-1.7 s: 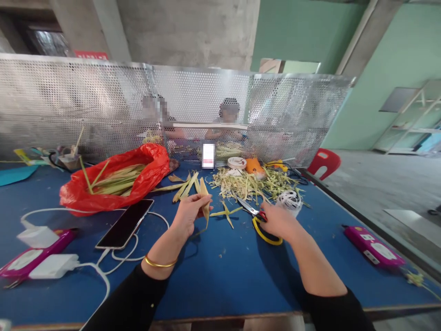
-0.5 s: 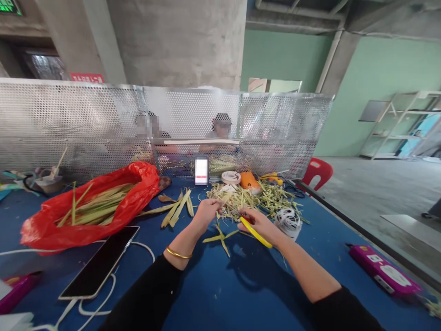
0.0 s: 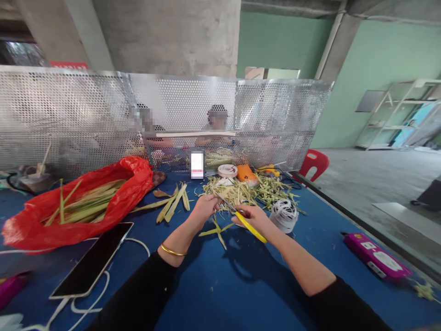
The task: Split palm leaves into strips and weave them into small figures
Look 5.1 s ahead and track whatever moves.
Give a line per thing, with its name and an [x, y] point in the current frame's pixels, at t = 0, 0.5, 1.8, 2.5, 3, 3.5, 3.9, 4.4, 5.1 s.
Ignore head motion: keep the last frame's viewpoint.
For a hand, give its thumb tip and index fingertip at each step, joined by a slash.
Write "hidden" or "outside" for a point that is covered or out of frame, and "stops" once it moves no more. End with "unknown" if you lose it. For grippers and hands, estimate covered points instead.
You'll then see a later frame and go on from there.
pale palm leaf strip: [216, 204] [211, 202] [235, 208] [218, 219] [217, 218] [222, 215] [224, 216] [234, 219] [230, 215]
scissors with red and yellow handles: [240, 217] [244, 210] [241, 229] stops
left hand: [221, 199]/[223, 203] [219, 189]/[223, 192] [210, 214]/[211, 216] [223, 219]/[223, 227] [222, 218]/[221, 224] [230, 222]/[229, 229] [229, 221]/[228, 226] [233, 226]/[231, 225] [231, 225]/[230, 224]
right hand: [232, 220]/[232, 216] [246, 216]/[247, 206] [250, 201]/[251, 207] [226, 227]/[230, 232] [232, 232]/[227, 234] [234, 231]/[227, 233] [234, 228]/[231, 232] [233, 226]/[237, 218] [231, 226]/[235, 220]

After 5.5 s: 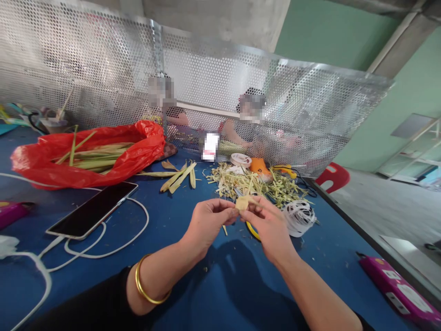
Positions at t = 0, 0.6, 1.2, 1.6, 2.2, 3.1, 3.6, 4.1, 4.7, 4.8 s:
pale palm leaf strip: [242, 203] [239, 201] [231, 196] [234, 198] [234, 198] [243, 197] [239, 199] [234, 199] [238, 200] [239, 201]
right hand: [241, 209]/[245, 205] [239, 210]/[246, 206] [242, 210]/[245, 206] [241, 215]/[233, 215] [243, 212]/[236, 216] [244, 209]/[245, 210] [241, 209]/[247, 208] [244, 211]/[238, 214] [241, 210]/[246, 211] [242, 210]/[248, 204]

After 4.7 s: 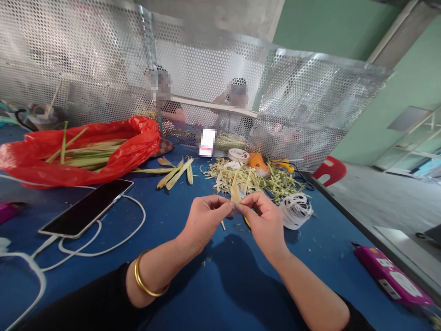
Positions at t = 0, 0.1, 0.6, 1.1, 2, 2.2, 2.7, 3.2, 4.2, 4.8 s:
left hand: [234, 204]/[235, 212] [236, 206]/[237, 211] [235, 205]/[236, 210] [235, 203]/[233, 211] [236, 208]/[240, 212] [237, 209]/[239, 213] [234, 204]/[235, 209] [235, 205]/[236, 204] stops
right hand: [238, 205]/[243, 206] [239, 204]/[245, 199] [239, 205]/[248, 204] [239, 207]/[234, 208] [240, 203]/[246, 194] [239, 204]/[248, 198] [240, 204]/[237, 205] [238, 205]/[238, 207] [240, 203]/[244, 200] [241, 203]/[239, 207]

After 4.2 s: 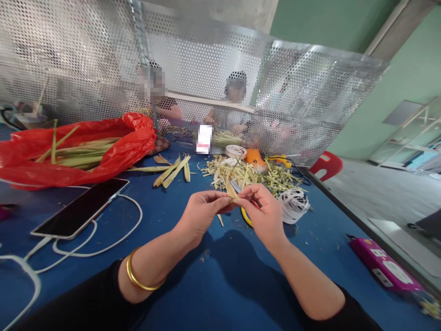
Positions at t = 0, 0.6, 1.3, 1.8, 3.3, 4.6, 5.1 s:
left hand: [234, 197]/[235, 199] [233, 200]/[234, 201] [232, 197]/[233, 202] [233, 200]/[233, 202] [233, 200]/[234, 201] [237, 209]/[239, 215] [233, 204]/[235, 208]
right hand: [237, 199]/[241, 196] [238, 199]/[236, 203] [237, 201]/[238, 198] [235, 202]/[237, 205] [235, 200]/[237, 204] [239, 200]/[245, 213] [238, 202]/[239, 213]

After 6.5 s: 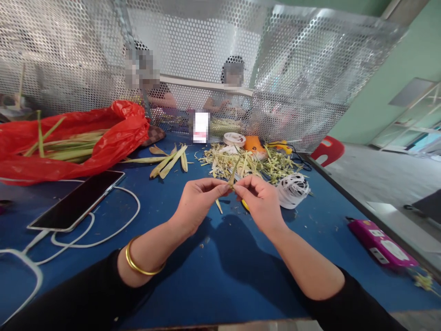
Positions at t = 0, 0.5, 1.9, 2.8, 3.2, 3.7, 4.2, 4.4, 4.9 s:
pale palm leaf strip: [232, 183] [227, 183] [236, 181] [230, 187] [229, 188] [216, 181] [210, 168] [210, 159] [208, 154]
scissors with red and yellow handles: [247, 193] [247, 193] [247, 193] [247, 193] [247, 193] [246, 189] [245, 179] [247, 174] [238, 185]
left hand: [232, 187]/[232, 187] [229, 187]/[227, 190] [231, 187]/[232, 192] [229, 187]/[225, 188] [231, 189]/[227, 190] [221, 182]/[216, 185] [211, 169]/[207, 170] [214, 160]/[209, 160] [210, 154]/[207, 154]
right hand: [236, 186]/[236, 192] [235, 188]/[231, 189] [232, 188]/[234, 188] [229, 189]/[229, 192] [230, 187]/[228, 195] [254, 192]/[253, 190] [255, 191]/[250, 172] [249, 187]/[244, 170] [236, 199]/[236, 179]

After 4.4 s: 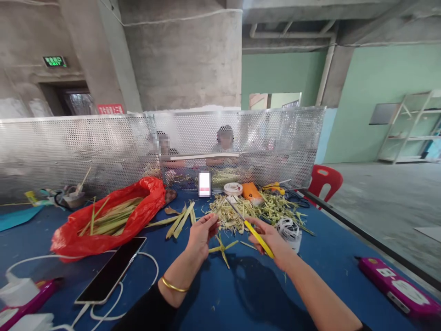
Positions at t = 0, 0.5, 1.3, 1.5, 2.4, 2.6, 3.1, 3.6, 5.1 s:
pale palm leaf strip: [216, 216] [214, 212] [217, 216] [218, 218] [223, 221] [226, 231] [233, 250] [234, 252] [235, 258]
scissors with red and yellow handles: [248, 224] [242, 236] [242, 239] [242, 239] [250, 232] [250, 236] [246, 242] stops
left hand: [218, 216]/[215, 217] [215, 211]/[213, 211] [224, 217]/[218, 212] [225, 217]/[218, 214] [226, 217]/[222, 220] [229, 230]/[223, 234] [235, 247]/[230, 251] [238, 250]/[232, 253] [240, 256]/[238, 265]
right hand: [250, 238]/[244, 222] [241, 251]/[239, 231] [238, 248]/[237, 235] [237, 244]/[233, 235] [257, 240]/[255, 231] [256, 244]/[255, 238] [233, 252]/[232, 250] [238, 251]/[240, 258] [239, 256]/[240, 262]

